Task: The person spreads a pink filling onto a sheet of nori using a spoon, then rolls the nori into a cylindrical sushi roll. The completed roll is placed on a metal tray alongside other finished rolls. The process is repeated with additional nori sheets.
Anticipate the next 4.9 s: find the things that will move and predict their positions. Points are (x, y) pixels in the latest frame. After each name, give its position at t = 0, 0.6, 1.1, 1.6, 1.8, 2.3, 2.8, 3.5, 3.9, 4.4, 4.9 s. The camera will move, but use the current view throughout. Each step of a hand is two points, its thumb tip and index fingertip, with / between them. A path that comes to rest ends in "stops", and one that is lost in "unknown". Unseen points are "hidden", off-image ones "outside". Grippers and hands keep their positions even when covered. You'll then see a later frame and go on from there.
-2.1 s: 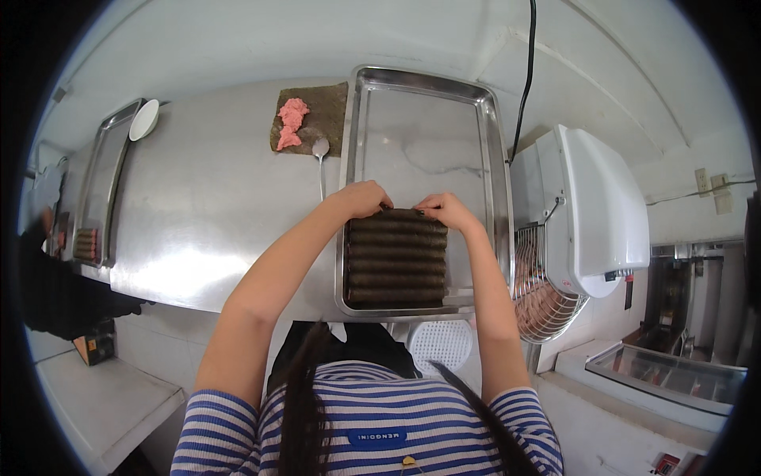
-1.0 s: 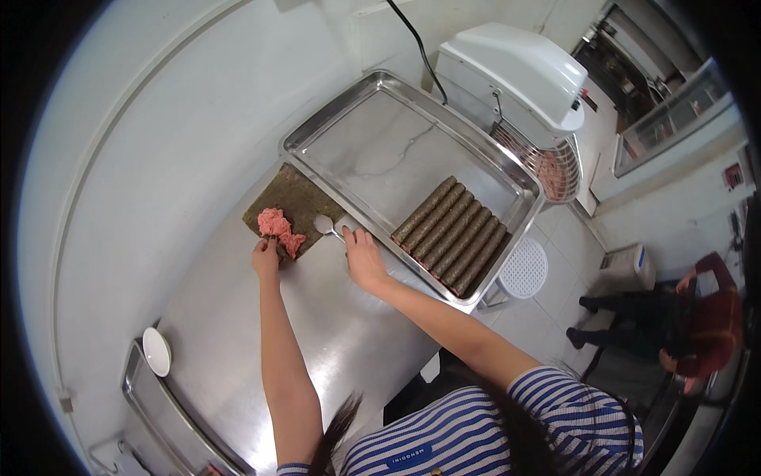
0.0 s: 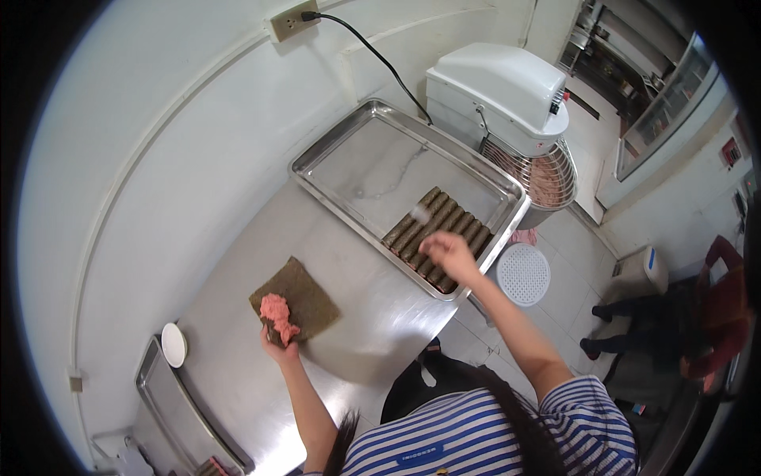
nori sheet with pink filling: (294, 302) (310, 362) (307, 363) (278, 380) (257, 398) (264, 405) stops
metal spoon: (426, 225) (441, 178) (444, 169) (420, 204) (353, 256) (268, 400) (252, 404) (247, 396) (247, 393) (239, 399) (242, 392)
left hand: (265, 326)/(269, 314) (280, 388)/(283, 375) (282, 386)/(285, 374) (268, 406)/(266, 394) (251, 419)/(249, 406) (272, 431)/(274, 421) (271, 425)/(240, 407) (274, 426)/(236, 405) stops
right hand: (431, 250)/(423, 246) (447, 189)/(437, 176) (460, 180)/(448, 170) (433, 212)/(419, 205) (369, 271)/(354, 268) (283, 395)/(277, 396) (263, 396)/(261, 394) (253, 384)/(251, 386) (253, 384)/(251, 383) (244, 391)/(245, 389) (249, 384)/(249, 382)

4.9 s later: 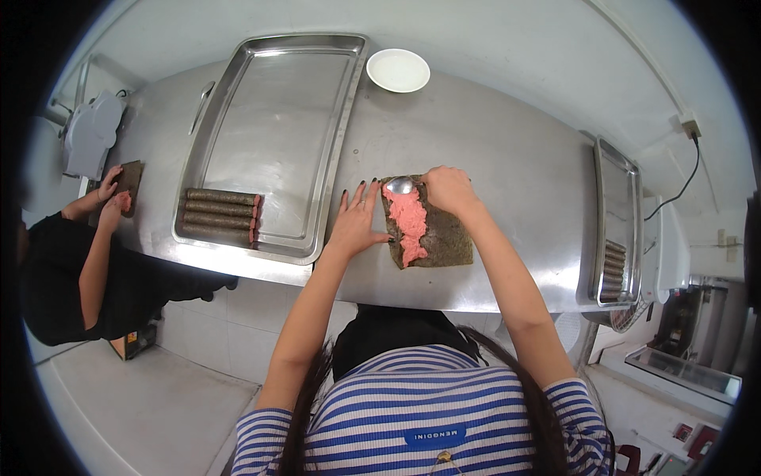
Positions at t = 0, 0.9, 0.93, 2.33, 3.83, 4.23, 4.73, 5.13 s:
metal spoon: (414, 184) (435, 203) (436, 209) (411, 193) (414, 182) (415, 184) (415, 183) (428, 179)
right hand: (435, 189)/(431, 187) (455, 213)/(452, 210) (454, 220)/(451, 217) (424, 201)/(429, 201) (433, 189)/(422, 183) (433, 188)/(424, 187) (432, 189)/(423, 188) (447, 181)/(434, 177)

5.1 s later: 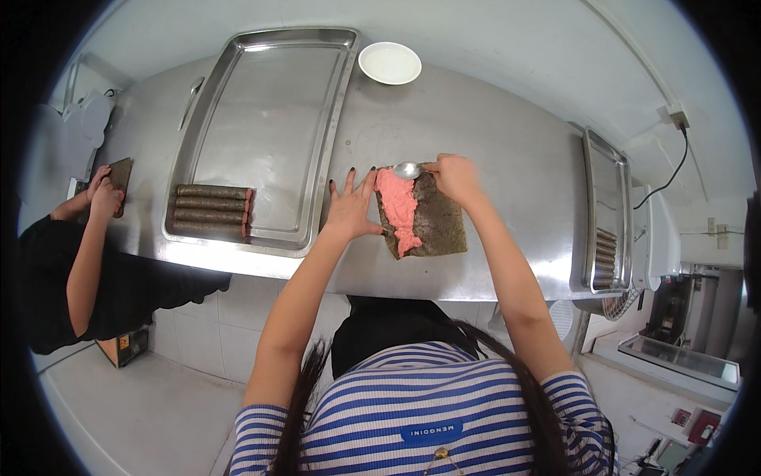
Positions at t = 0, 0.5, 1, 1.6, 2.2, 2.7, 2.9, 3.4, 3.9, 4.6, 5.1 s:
metal spoon: (420, 170) (415, 174) (425, 207) (412, 230) (415, 246) (428, 252) (415, 253) (430, 248) (425, 243) (420, 258) (425, 254)
right hand: (438, 172)/(425, 168) (437, 177)/(423, 172) (445, 211)/(433, 206) (431, 240)/(429, 236) (432, 258)/(427, 250) (446, 266)/(436, 256) (432, 271)/(423, 260) (446, 257)/(439, 248) (442, 257)/(439, 249) (437, 268)/(430, 261) (443, 262)/(437, 254)

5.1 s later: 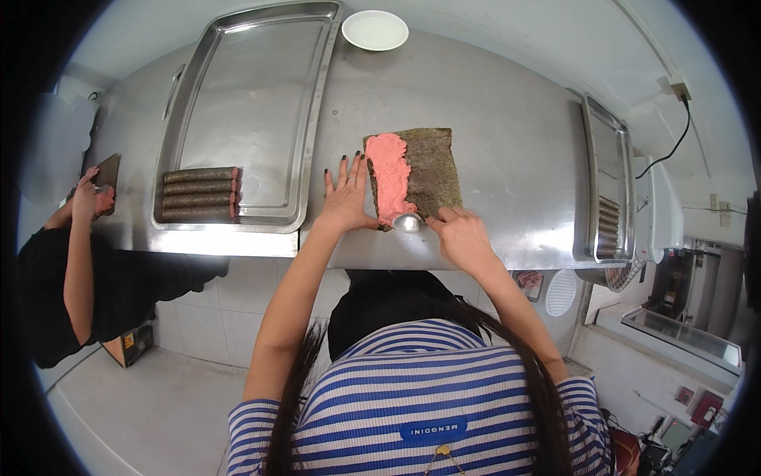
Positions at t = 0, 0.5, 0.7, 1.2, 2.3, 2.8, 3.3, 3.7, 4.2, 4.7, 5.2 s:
metal spoon: (421, 223) (413, 178) (401, 170) (407, 168) (413, 162) (419, 165) (414, 171) (415, 197) (411, 212) (403, 225) (408, 218)
right hand: (440, 231)/(434, 223) (435, 190)/(429, 185) (423, 177)/(412, 172) (435, 173)/(419, 168) (437, 166)/(426, 162) (440, 171)/(429, 165) (438, 180)/(426, 174) (435, 207)/(424, 201) (432, 228)/(422, 215) (419, 245)/(412, 231) (426, 228)/(419, 220)

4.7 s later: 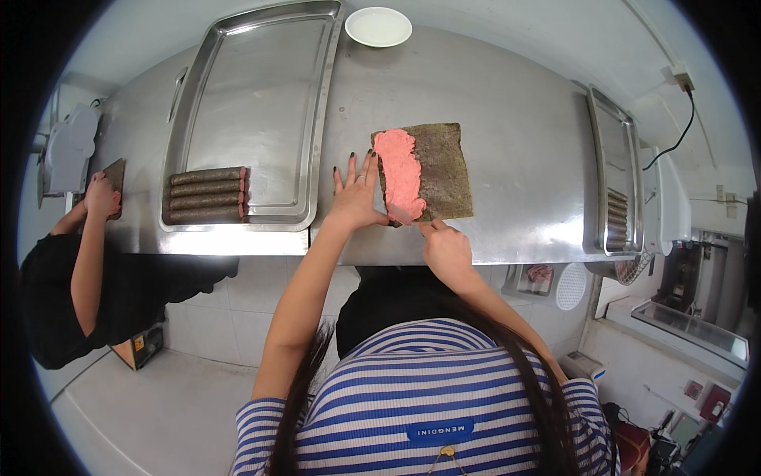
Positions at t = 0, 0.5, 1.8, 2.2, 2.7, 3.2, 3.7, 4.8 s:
metal spoon: (414, 220) (418, 213) (451, 196) (427, 217) (447, 205) (413, 182) (437, 187) (420, 164)
right hand: (430, 240)/(423, 226) (437, 223)/(430, 215) (473, 206)/(463, 199) (443, 226)/(441, 220) (462, 215)/(459, 212) (430, 189)/(425, 182) (456, 191)/(448, 184) (441, 171)/(428, 165)

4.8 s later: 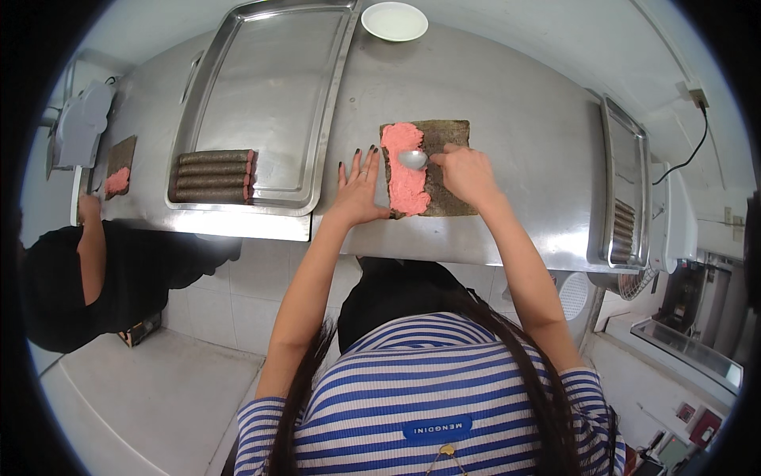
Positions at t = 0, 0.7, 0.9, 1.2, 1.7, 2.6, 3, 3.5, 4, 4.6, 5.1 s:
metal spoon: (427, 159) (419, 208) (421, 212) (438, 204) (422, 183) (459, 198) (423, 184) (418, 169) (413, 176) (429, 176) (426, 150)
right hand: (447, 168)/(435, 161) (439, 217)/(433, 209) (438, 220)/(435, 215) (458, 210)/(447, 204) (442, 195)/(434, 186) (476, 207)/(464, 200) (446, 187)/(431, 181) (441, 179)/(426, 173) (438, 178)/(422, 174) (452, 186)/(435, 181) (449, 155)/(432, 151)

